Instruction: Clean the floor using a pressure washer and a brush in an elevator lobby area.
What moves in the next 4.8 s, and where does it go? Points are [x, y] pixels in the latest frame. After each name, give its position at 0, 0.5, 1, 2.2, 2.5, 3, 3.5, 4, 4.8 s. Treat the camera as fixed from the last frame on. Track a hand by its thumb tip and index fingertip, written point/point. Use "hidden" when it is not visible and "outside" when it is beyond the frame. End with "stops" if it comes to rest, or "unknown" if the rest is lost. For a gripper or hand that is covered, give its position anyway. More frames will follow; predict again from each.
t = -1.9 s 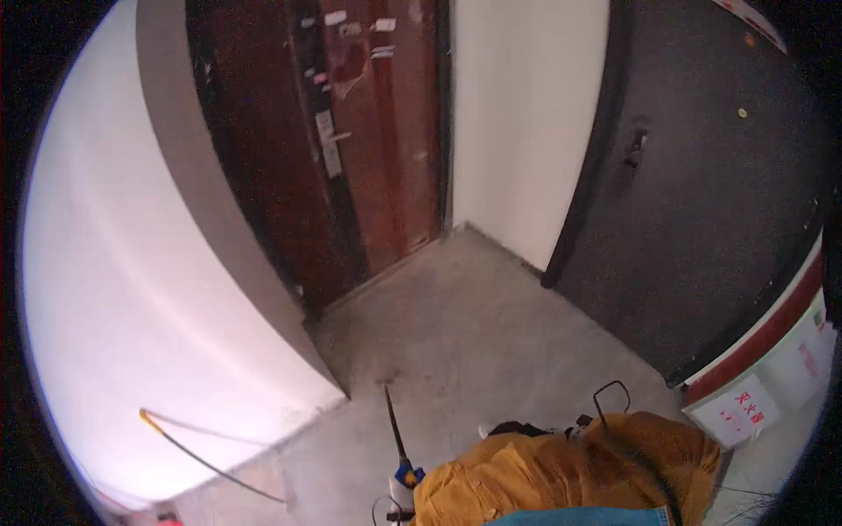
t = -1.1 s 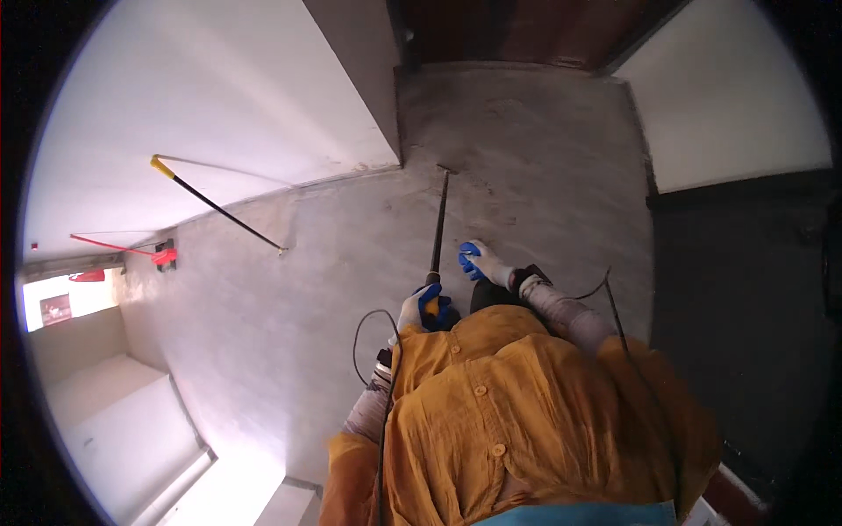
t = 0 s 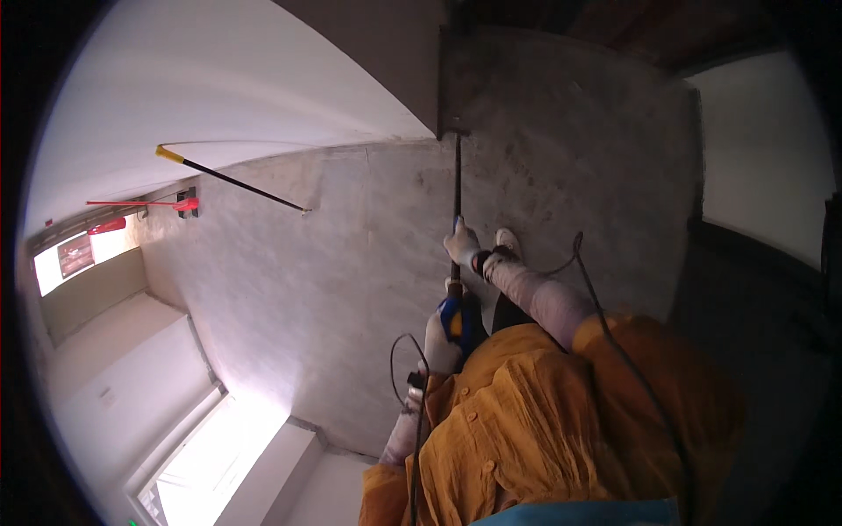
long floor scraper with black pole and yellow grip: [457, 224] [459, 204] [451, 197] [432, 196] [433, 180] [432, 187] [437, 179] [438, 152] [444, 153]
left hand: [471, 318]/[468, 312] [476, 298]/[477, 291] [464, 280]/[465, 275] [424, 286]/[425, 276] [428, 266]/[428, 256] [424, 262]/[429, 261] [433, 251]/[436, 245] [426, 219]/[433, 221] [437, 225]/[444, 227]
right hand: [446, 239]/[462, 218] [447, 219]/[459, 199] [442, 206]/[452, 192] [426, 215]/[438, 202] [427, 200]/[440, 184] [429, 204]/[440, 190] [430, 193]/[445, 178] [429, 175]/[444, 156] [435, 170]/[449, 156]

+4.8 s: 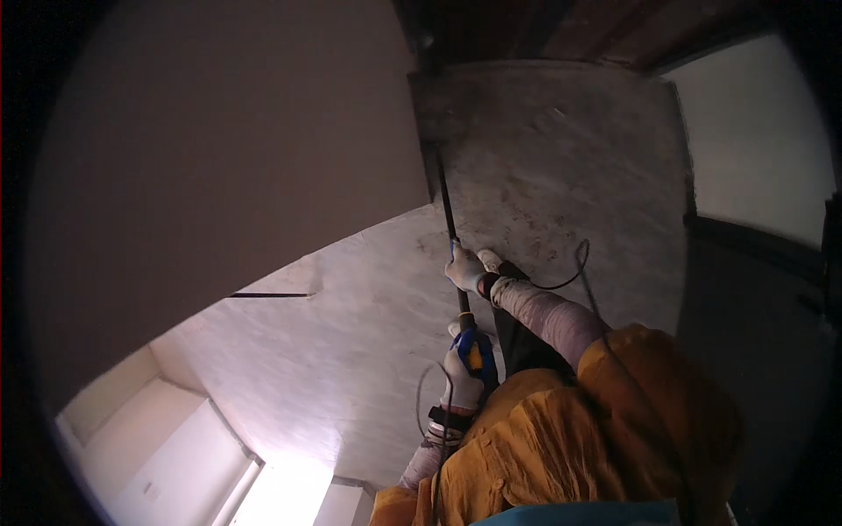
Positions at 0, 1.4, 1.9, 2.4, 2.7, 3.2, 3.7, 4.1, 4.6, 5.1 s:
long floor scraper with black pole and yellow grip: [454, 243] [450, 219] [442, 201] [441, 194] [439, 207] [442, 208] [437, 197] [442, 188] [438, 180] [451, 214]
left hand: [468, 332]/[474, 330] [464, 301]/[468, 300] [457, 277]/[465, 269] [473, 274]/[463, 260] [471, 269]/[467, 264] [455, 273]/[459, 263] [458, 265]/[454, 252] [442, 245]/[445, 235] [450, 246]/[446, 236] [464, 287]/[461, 278]
right hand: [445, 257]/[455, 235] [438, 237]/[450, 212] [435, 216]/[440, 197] [442, 212]/[434, 198] [439, 243]/[431, 223] [437, 242]/[427, 227] [440, 229]/[431, 220] [439, 214]/[433, 207] [436, 218]/[424, 210] [451, 246]/[446, 244]

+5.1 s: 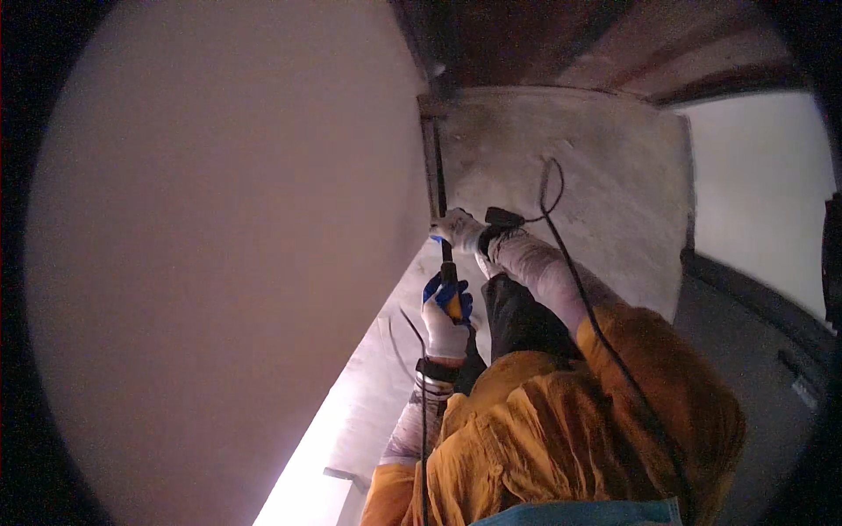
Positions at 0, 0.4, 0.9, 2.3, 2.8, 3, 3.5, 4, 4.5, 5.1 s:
long floor scraper with black pole and yellow grip: [443, 210] [451, 236] [434, 239] [430, 212] [425, 169] [429, 175] [423, 205] [435, 206] [440, 221] [448, 194]
left hand: [452, 296]/[450, 285] [451, 324]/[446, 311] [453, 324]/[448, 312] [438, 266]/[437, 255] [422, 232]/[424, 226] [430, 238]/[431, 231] [430, 271]/[428, 262] [438, 264]/[439, 258] [445, 291]/[448, 285] [448, 253]/[448, 246]
right hand: [442, 249]/[436, 246] [441, 265]/[437, 264] [439, 271]/[436, 271] [429, 230]/[427, 226] [424, 204]/[421, 203] [431, 209]/[429, 209] [433, 232]/[429, 230] [432, 233]/[432, 230] [441, 259]/[434, 249] [446, 217]/[443, 215]

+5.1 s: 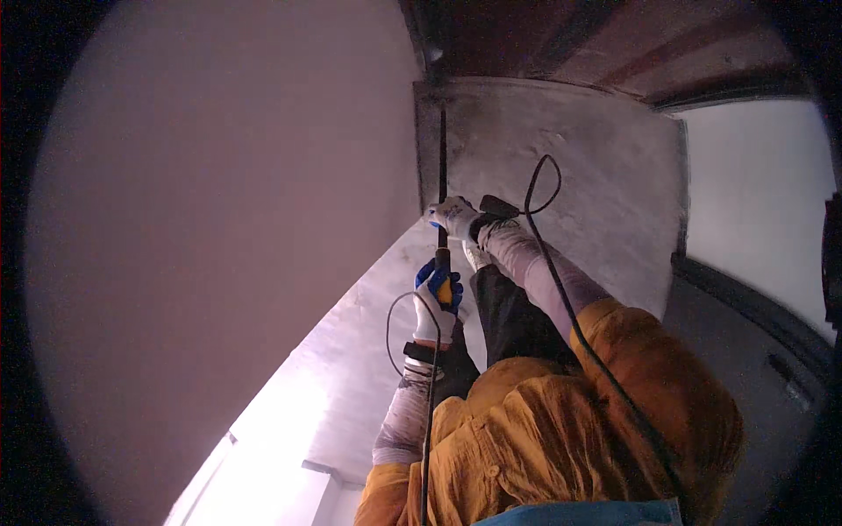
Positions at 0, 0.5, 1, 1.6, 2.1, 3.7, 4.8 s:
long floor scraper with black pole and yellow grip: [442, 197] [443, 207] [441, 99] [453, 85] [469, 145] [467, 147] [470, 158]
left hand: [439, 272]/[440, 262] [444, 294]/[442, 287] [450, 140]/[450, 140] [462, 117]/[462, 117] [474, 231]/[477, 233] [482, 215]/[494, 216] [469, 230]/[483, 233]
right hand: [439, 222]/[435, 220] [439, 256]/[433, 252] [439, 130]/[437, 132] [450, 115]/[451, 116] [463, 190]/[469, 183] [464, 186]/[463, 186] [461, 200]/[459, 198]

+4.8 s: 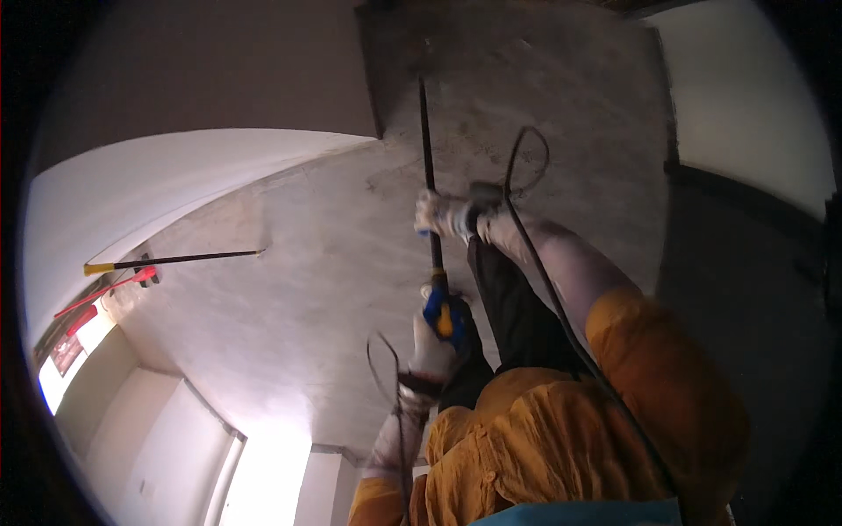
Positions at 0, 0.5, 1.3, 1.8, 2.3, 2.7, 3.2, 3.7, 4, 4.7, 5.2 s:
long floor scraper with black pole and yellow grip: [432, 195] [441, 221] [417, 132] [432, 224] [424, 308] [444, 281] [434, 269] [426, 285] [420, 280] [411, 262] [407, 247]
left hand: [432, 303]/[448, 301] [464, 342]/[465, 331] [414, 217]/[436, 211] [442, 344]/[439, 333] [435, 412]/[432, 402] [442, 375]/[451, 372] [445, 373]/[451, 368] [451, 390]/[451, 384] [443, 382]/[450, 378] [439, 360]/[443, 352] [422, 346]/[438, 345]
right hand: [425, 237]/[422, 236] [437, 267]/[439, 265] [423, 168]/[416, 166] [424, 266]/[421, 266] [422, 339]/[421, 338] [442, 311]/[444, 311] [436, 303]/[436, 302] [436, 320]/[435, 317] [433, 313]/[433, 311] [420, 286]/[424, 286] [415, 276]/[419, 274]

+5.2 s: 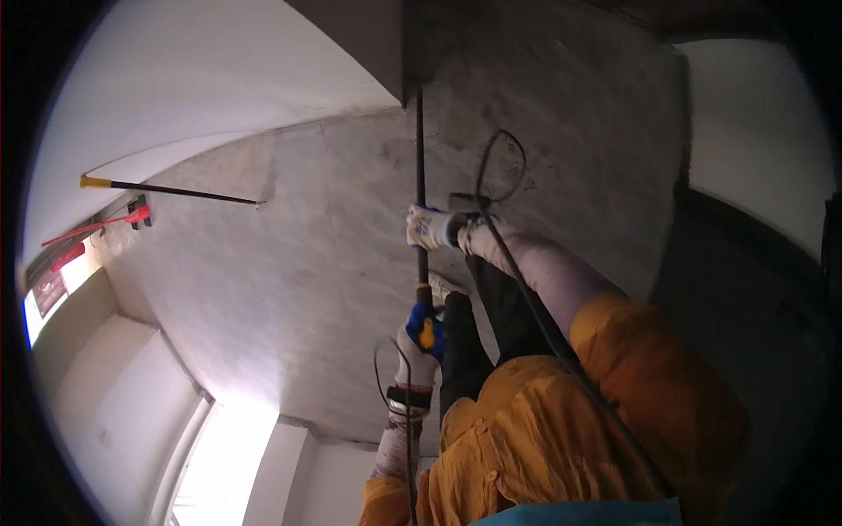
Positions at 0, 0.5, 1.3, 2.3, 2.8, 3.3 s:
long floor scraper with black pole and yellow grip: [421, 208] [419, 197] [420, 201] [432, 307] [453, 301] [465, 275]
left hand: [422, 313]/[440, 315] [430, 311]/[432, 304] [432, 307]/[434, 298] [430, 392]/[426, 375] [444, 394]/[443, 389] [452, 375]/[453, 368]
right hand: [422, 242]/[427, 241] [422, 238]/[426, 234] [418, 224]/[422, 228] [419, 312]/[420, 310] [441, 323]/[436, 318] [450, 280]/[450, 281]

